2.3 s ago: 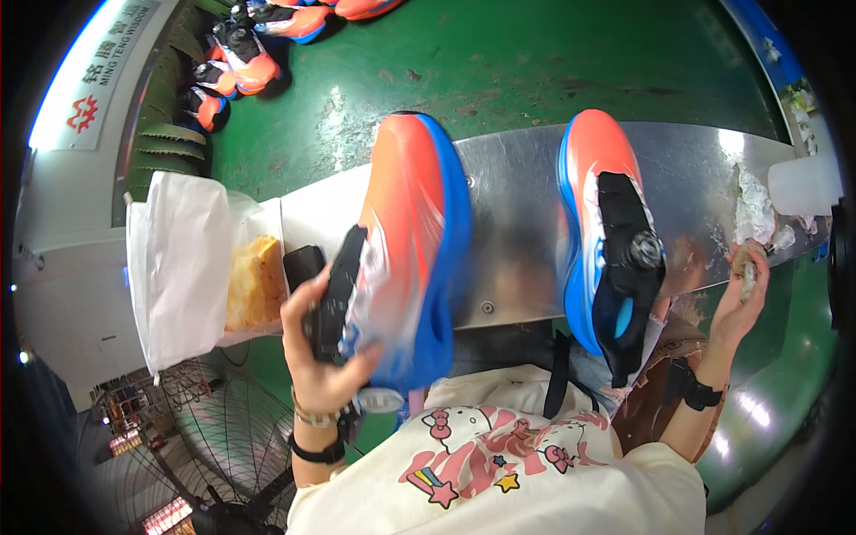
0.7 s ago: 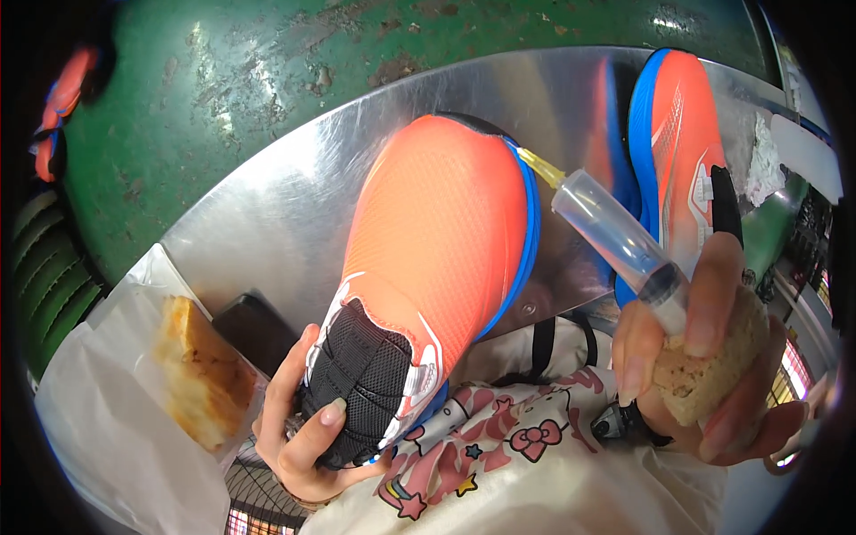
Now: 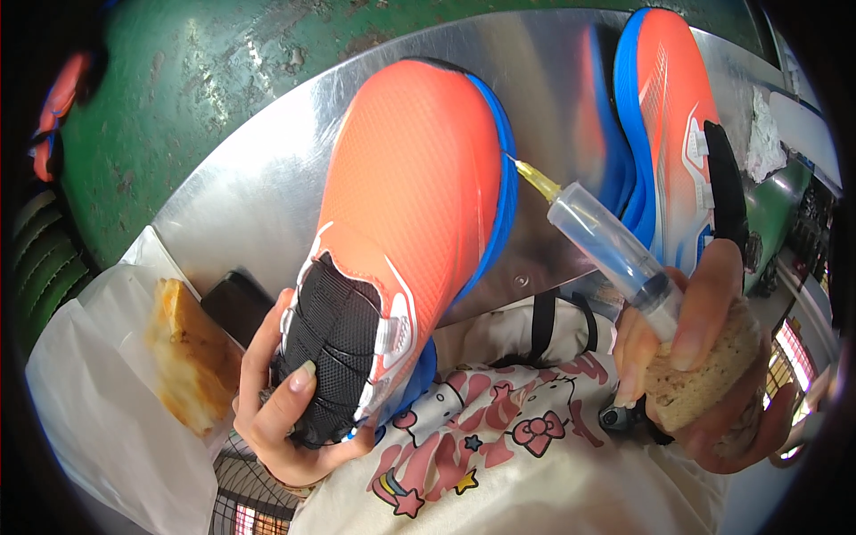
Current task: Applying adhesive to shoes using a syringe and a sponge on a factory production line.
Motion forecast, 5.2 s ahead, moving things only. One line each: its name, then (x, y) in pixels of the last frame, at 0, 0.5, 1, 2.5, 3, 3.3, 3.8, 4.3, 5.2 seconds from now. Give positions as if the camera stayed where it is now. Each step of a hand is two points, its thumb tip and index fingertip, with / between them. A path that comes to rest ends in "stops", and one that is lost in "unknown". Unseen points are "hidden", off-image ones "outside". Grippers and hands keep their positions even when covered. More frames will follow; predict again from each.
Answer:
orange and blue sneaker: (399, 247) (399, 251) (427, 292) (497, 365) (555, 344) (474, 270) (476, 242) (495, 252) (514, 251)
glue syringe with sponge: (645, 288) (616, 337) hidden (768, 174) (780, 204) (715, 401) (631, 353) (622, 348) (617, 351)
left hand: (386, 417)/(309, 372) (385, 407)/(305, 366) (395, 417)/(375, 418) (446, 473)/(300, 399) (485, 455)/(371, 477) (465, 365)/(354, 318) (470, 364)/(368, 330) (498, 375)/(403, 334) (545, 370)/(488, 316)
right hand: (766, 440)/(690, 451) (709, 466)/(645, 464) unknown

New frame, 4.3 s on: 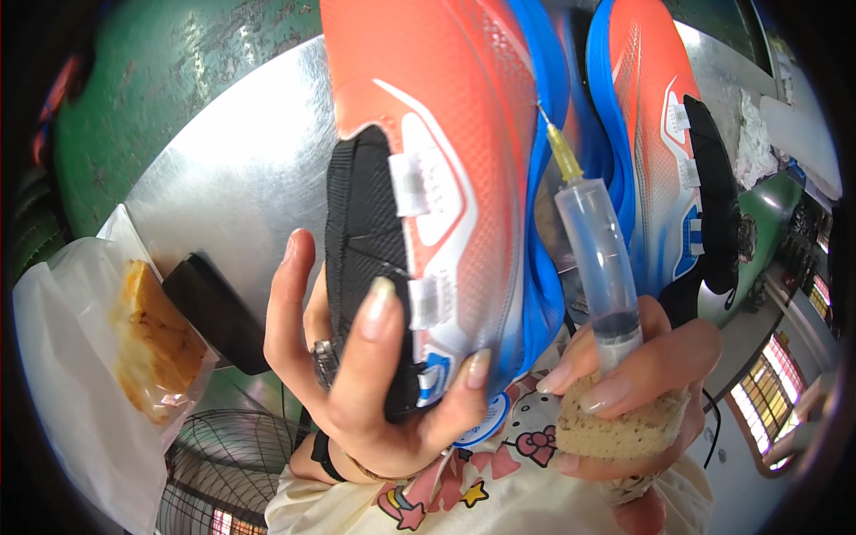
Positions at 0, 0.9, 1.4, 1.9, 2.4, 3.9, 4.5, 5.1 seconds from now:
orange and blue sneaker: (448, 194) (466, 185) (465, 185) (464, 193) (467, 193) outside outside outside
glue syringe with sponge: (613, 314) (607, 309) (606, 317) (603, 330) (597, 336) hidden (708, 533) (733, 506)
left hand: (465, 354)/(331, 276) (520, 345)/(428, 244) (519, 341)/(405, 240) (517, 341)/(393, 241) (506, 341)/(396, 242) (464, 523)/outside (469, 515)/outside (465, 520)/outside
right hand: outside/(564, 483) outside/(570, 437) outside/(559, 451) (602, 533)/(558, 474) outside/(558, 480) unknown

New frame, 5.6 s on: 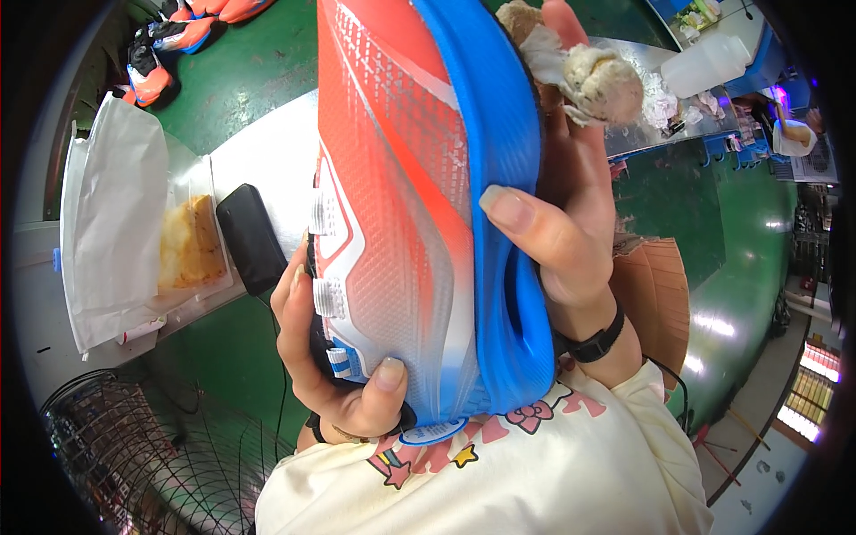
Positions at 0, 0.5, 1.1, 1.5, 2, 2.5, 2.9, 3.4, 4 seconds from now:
orange and blue sneaker: (428, 214) (383, 203) (359, 156) (359, 145) (352, 145) (351, 136) stops
glue syringe with sponge: (582, 74) (626, 75) (661, 137) (694, 145) (441, 141) (435, 158) (425, 153) (429, 161) (433, 168)
left hand: (386, 364)/(282, 268) (349, 290)/(282, 223) (351, 212)/(323, 156) (360, 209)/(324, 154) (366, 217)/(333, 156) (378, 210)/(341, 149) (376, 201)/(341, 143) stops
right hand: (502, 206)/(546, 21) (634, 165)/(632, 31) (679, 137)/(675, 122) (729, 145)/(706, 130) (538, 142)/(450, 147) (480, 210)/(438, 176) (444, 201)/(418, 181) (450, 216)/(417, 195) (458, 215)/(420, 208)

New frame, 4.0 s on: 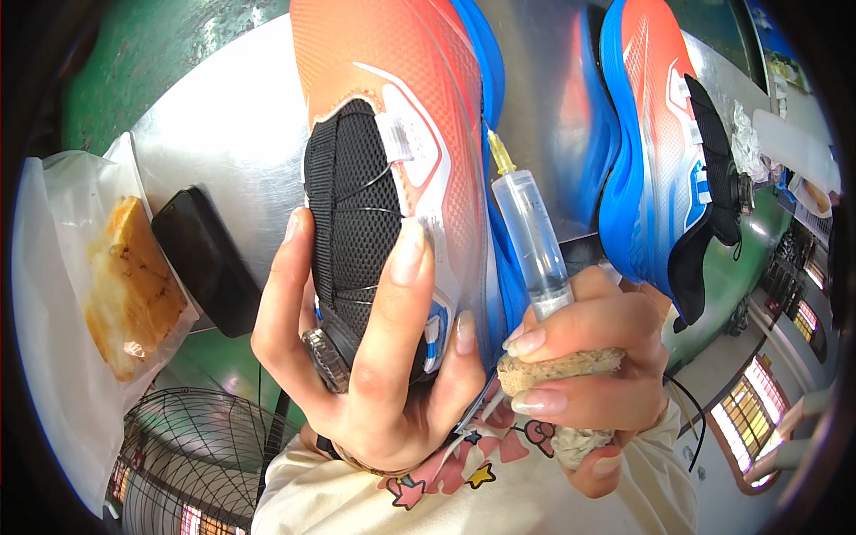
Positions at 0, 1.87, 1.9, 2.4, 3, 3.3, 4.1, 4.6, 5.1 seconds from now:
orange and blue sneaker: (399, 167) (562, 456) (562, 457) (512, 442) (522, 445) (548, 463) (403, 331) (536, 306) (449, 255)
glue syringe with sponge: (551, 297) (760, 260) (761, 264) (741, 231) (730, 270) (743, 329) (796, 324) (751, 206) (743, 211)
left hand: (440, 322)/(385, 229) (466, 492)/outside (465, 492)/outside (426, 480)/(288, 484) (431, 479)/(278, 476) (439, 480)/(307, 487) (412, 446)/(391, 521) (454, 426)/(519, 468) (403, 363)/(457, 354)
right hand: (590, 487)/(532, 410) (634, 397)/(773, 94) (627, 402)/(776, 97) (687, 384)/(728, 54) (747, 409)/(743, 80) (730, 443)/(783, 151) (759, 436)/(827, 293) (773, 231)/(769, 197) (774, 237)/(759, 193)

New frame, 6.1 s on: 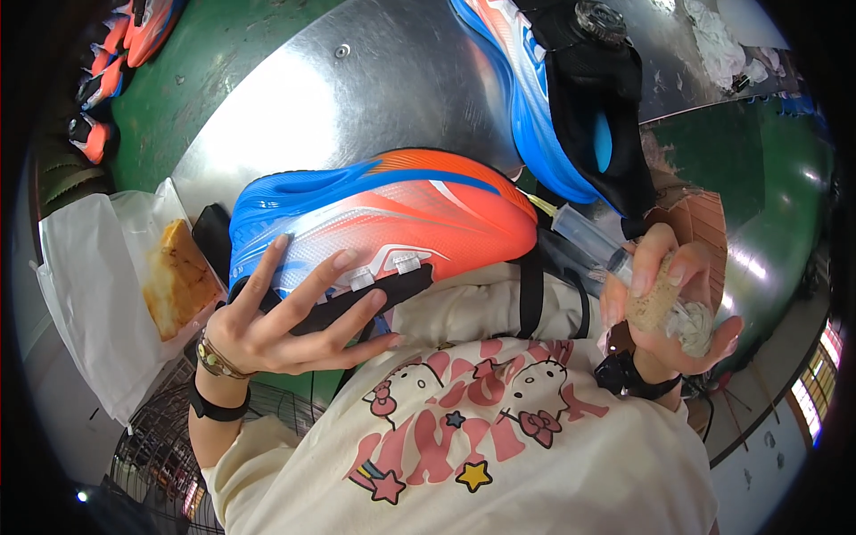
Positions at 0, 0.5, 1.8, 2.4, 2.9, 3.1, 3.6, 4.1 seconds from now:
orange and blue sneaker: (377, 234) (379, 226) (349, 243) (356, 230) (294, 100) (292, 91) (294, 46) (294, 46)
orange and blue sneaker: (568, 87) (568, 87) (568, 87) (568, 87) (568, 87) (568, 87) (524, 16) (503, 88)
glue syringe with sponge: (629, 270) (620, 268) (627, 217) (632, 225) (722, 187) (677, 166) (658, 181) (753, 93)
left hand: (362, 322)/(405, 318) (352, 306)/(402, 319) (395, 339)/(401, 300) (376, 317)/(400, 308) (275, 132)/(250, 48) (289, 116)/(265, 44) (659, 151)/(615, 1) (499, 186)/(623, 140)
right hand: (748, 351)/(673, 274) (712, 324)/(642, 270) (546, 268)/(536, 243) (549, 267)/(560, 231) (610, 239)/(692, 171) (560, 219)/(636, 157) (555, 222)/(619, 188) (753, 104)/(734, 96)

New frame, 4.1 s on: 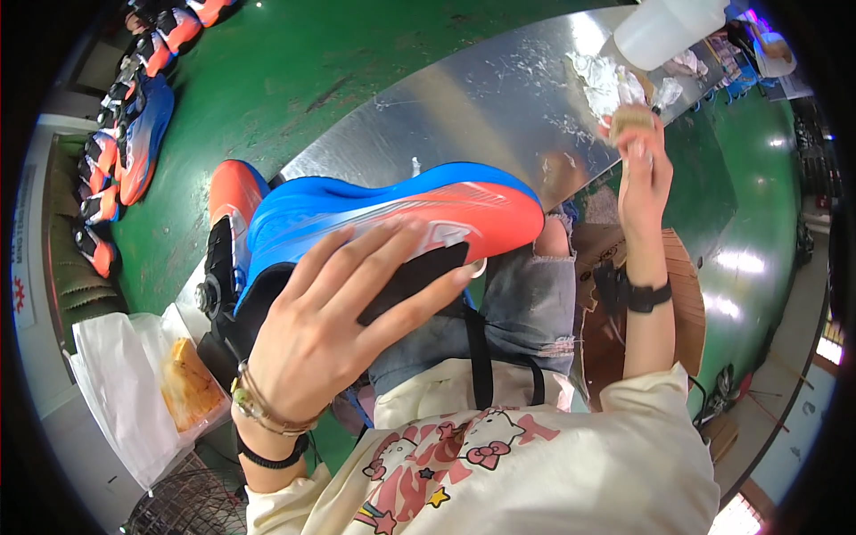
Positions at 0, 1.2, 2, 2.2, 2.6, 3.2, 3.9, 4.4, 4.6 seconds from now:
orange and blue sneaker: (388, 234) (387, 274) (387, 272) (385, 272) (385, 270) (387, 269) (393, 278) (389, 283) (386, 282)
glue syringe with sponge: (631, 124) (567, 218) (566, 260) (581, 263) (561, 258) (597, 258) (502, 153) (420, 177) (416, 182)
left hand: (378, 323)/(451, 270) (384, 344)/(409, 331) (381, 334)/(409, 324) (381, 336)/(407, 325) (384, 338)/(407, 323) (382, 332)/(403, 319) (380, 340)/(409, 333) (386, 349)/(416, 345) (393, 348)/(419, 344)
right hand: (630, 138)/(614, 139) (615, 236)/(637, 282) (592, 342)/(614, 348) (624, 340)/(643, 342) (595, 345)/(614, 324) (605, 361)/(622, 271) (552, 165)/(508, 129) (436, 225)/(398, 148) (442, 225)/(402, 153)

